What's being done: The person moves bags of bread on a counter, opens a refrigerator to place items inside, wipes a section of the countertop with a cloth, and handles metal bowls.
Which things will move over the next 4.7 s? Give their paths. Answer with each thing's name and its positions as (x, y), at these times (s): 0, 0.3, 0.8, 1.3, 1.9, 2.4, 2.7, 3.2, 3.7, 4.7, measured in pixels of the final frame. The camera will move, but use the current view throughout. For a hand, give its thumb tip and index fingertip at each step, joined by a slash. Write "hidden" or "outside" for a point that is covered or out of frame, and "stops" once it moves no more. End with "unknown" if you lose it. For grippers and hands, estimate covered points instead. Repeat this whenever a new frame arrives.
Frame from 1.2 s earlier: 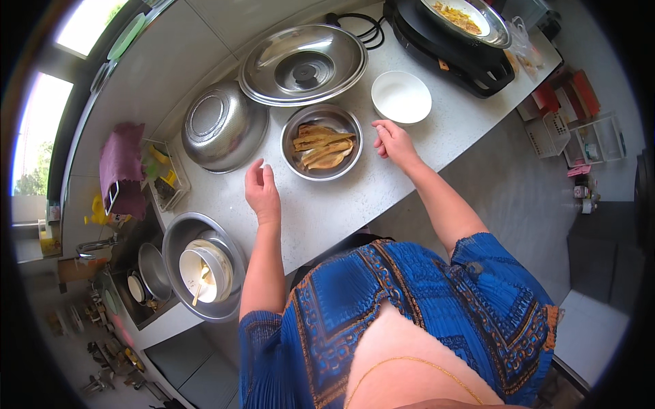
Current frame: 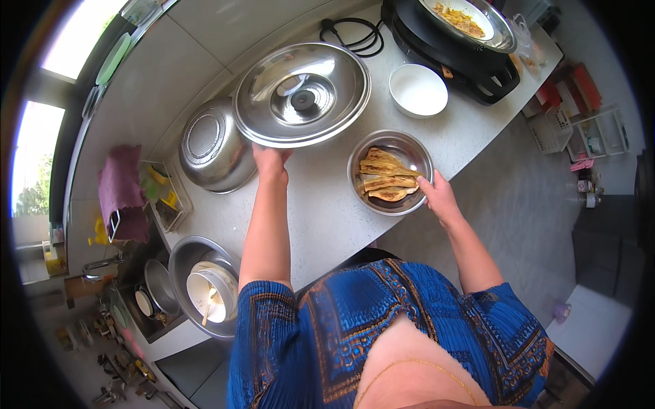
large steel pot lid: (303, 96) (308, 162) (296, 207) (312, 187) (336, 155) (332, 157) (332, 157) (332, 157) (332, 157) hidden
small steel bowl of fried strips: (390, 172) (410, 163) (332, 103) (284, 64) (284, 64) (284, 64) (284, 64) (284, 64) hidden hidden
left hand: (276, 131)/(269, 128) (280, 210)/(273, 200) (277, 264)/(275, 255) (296, 244)/(290, 235) (327, 205)/(319, 191) (299, 296)/(301, 288) (271, 336)/(273, 328) (237, 372)/(235, 367) (237, 392)/(235, 389) (189, 392)/(188, 390)
right hand: (418, 178)/(419, 178) (436, 173)/(435, 173) (358, 107)/(364, 110) (382, 127)/(383, 115) (378, 233)/(375, 228) (336, 263)/(332, 262) (305, 311)/(301, 310) (247, 365)/(245, 362) (203, 366)/(201, 364) (182, 327)/(188, 327)

